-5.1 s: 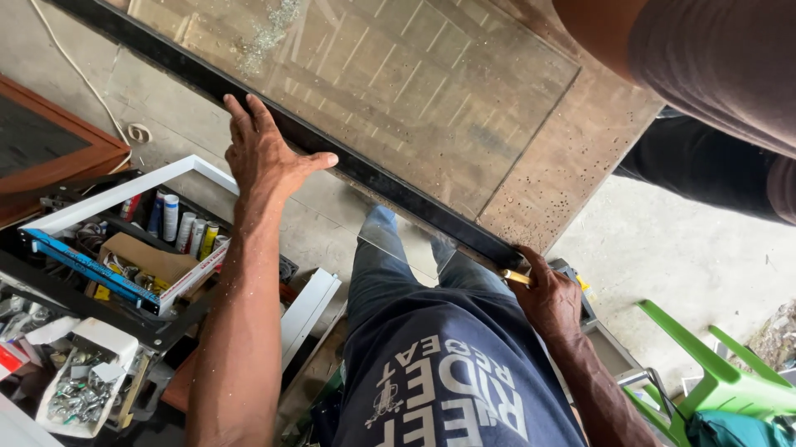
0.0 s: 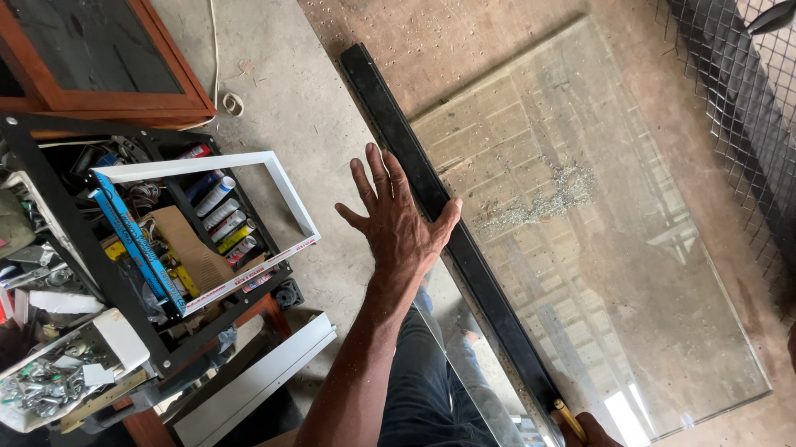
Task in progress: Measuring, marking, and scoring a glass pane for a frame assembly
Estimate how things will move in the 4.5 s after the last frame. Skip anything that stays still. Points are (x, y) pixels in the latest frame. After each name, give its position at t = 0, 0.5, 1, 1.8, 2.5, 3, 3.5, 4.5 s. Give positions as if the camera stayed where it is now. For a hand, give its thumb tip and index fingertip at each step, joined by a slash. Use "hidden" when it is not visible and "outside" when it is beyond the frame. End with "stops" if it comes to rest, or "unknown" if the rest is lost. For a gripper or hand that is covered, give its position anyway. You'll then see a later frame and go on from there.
yellow-handled glass cutter: (571, 421) (555, 412) (544, 405) (563, 424) (562, 424) outside outside outside
long black straightedge: (458, 246) (482, 291) (463, 284) (474, 296) (469, 288) (487, 310) (504, 327) (506, 328)
left hand: (453, 203)/(386, 152) (510, 317)/(452, 253) (512, 359)/(473, 302) (541, 396)/(487, 315) (535, 403)/(495, 319) (529, 399)/(492, 316) (534, 401)/(494, 317) (534, 394)/(495, 314)
right hand: (704, 183)/(689, 179) outside (562, 321)/(567, 308) (553, 429)/(564, 437) (561, 433)/(562, 427) outside outside outside

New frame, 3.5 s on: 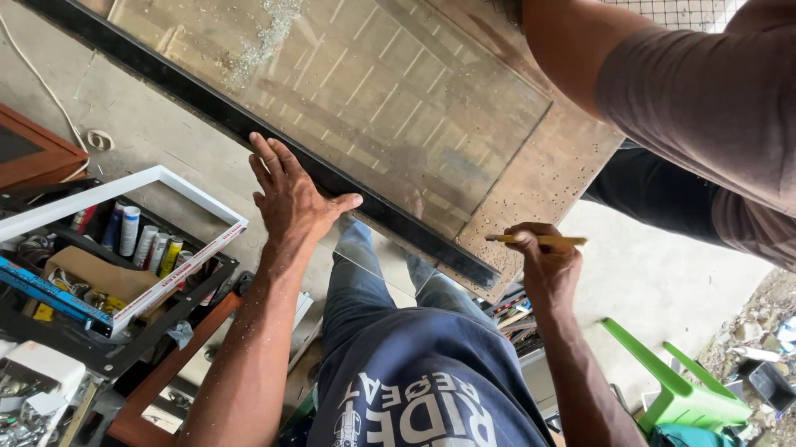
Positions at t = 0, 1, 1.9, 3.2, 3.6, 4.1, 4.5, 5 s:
yellow-handled glass cutter: (537, 240) (453, 260) (455, 260) (453, 260) (453, 260) (454, 260) (551, 227) (569, 232)
right hand: (513, 229)/(511, 235) (447, 267)/(461, 242) (449, 267)/(461, 243) (449, 266)/(462, 244) (449, 267)/(461, 244) (449, 266)/(462, 244) (544, 219)/(524, 223) (564, 224)/(554, 230)

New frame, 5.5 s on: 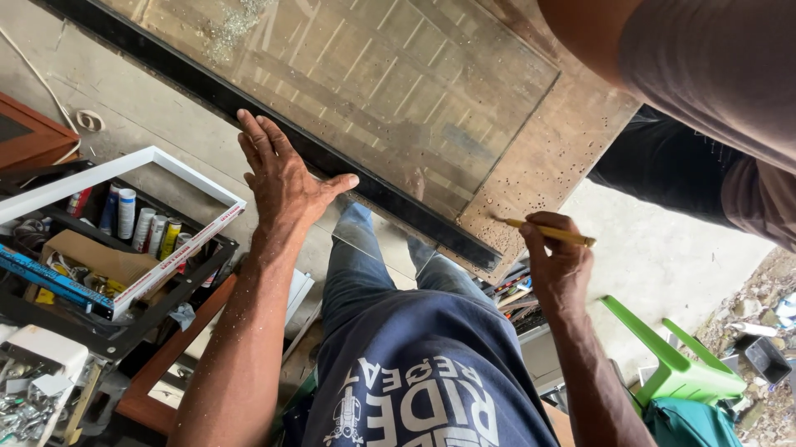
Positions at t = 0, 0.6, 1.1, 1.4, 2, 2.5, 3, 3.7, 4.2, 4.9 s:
yellow-handled glass cutter: (544, 231) (517, 258) (539, 233) (448, 137) outside outside outside outside outside (270, 99)
long black straightedge: (271, 124) (274, 127) (265, 127) (244, 113) (237, 103) (234, 93) (236, 92) (228, 89) (223, 90) (222, 95)
left hand: (355, 181)/(261, 118) (356, 182)/(261, 119) (360, 180)/(259, 120) (352, 183)/(258, 122) (348, 182)/(253, 118) (362, 179)/(248, 114) (365, 178)/(249, 113) (360, 177)/(246, 112) (357, 174)/(245, 111) (353, 182)/(259, 117)
right hand: (526, 223)/(532, 222) (494, 243)/(492, 231) (504, 218)/(495, 209) (433, 118)/(408, 118) outside outside outside outside outside (235, 98)/(231, 89)

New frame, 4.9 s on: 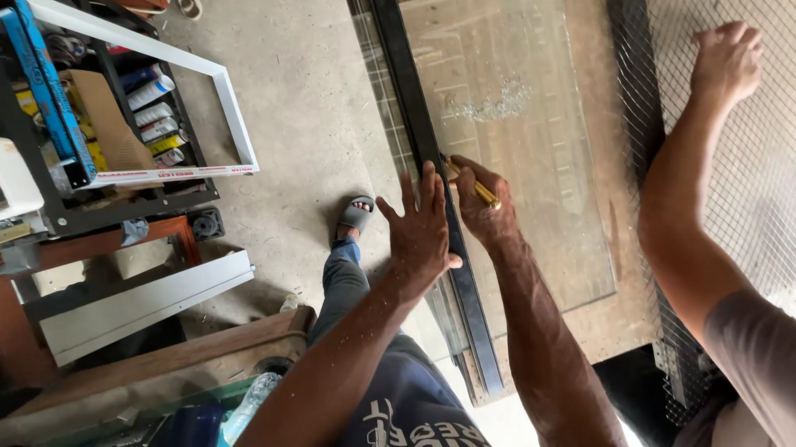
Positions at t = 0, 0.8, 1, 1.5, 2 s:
yellow-handled glass cutter: (474, 185) (515, 364) (520, 391) (525, 405) (497, 383)
long black straightedge: (424, 144) (425, 160) (426, 161) (427, 166) (443, 197)
left hand: (456, 267)/(439, 180) (454, 266)/(436, 182) (459, 269)/(435, 180) (462, 271)/(436, 180) (429, 312)/(400, 275)
right hand: (458, 168)/(446, 153) (503, 351)/(490, 325) (513, 378)/(498, 349) (519, 393)/(505, 366) (474, 381)/(501, 359)

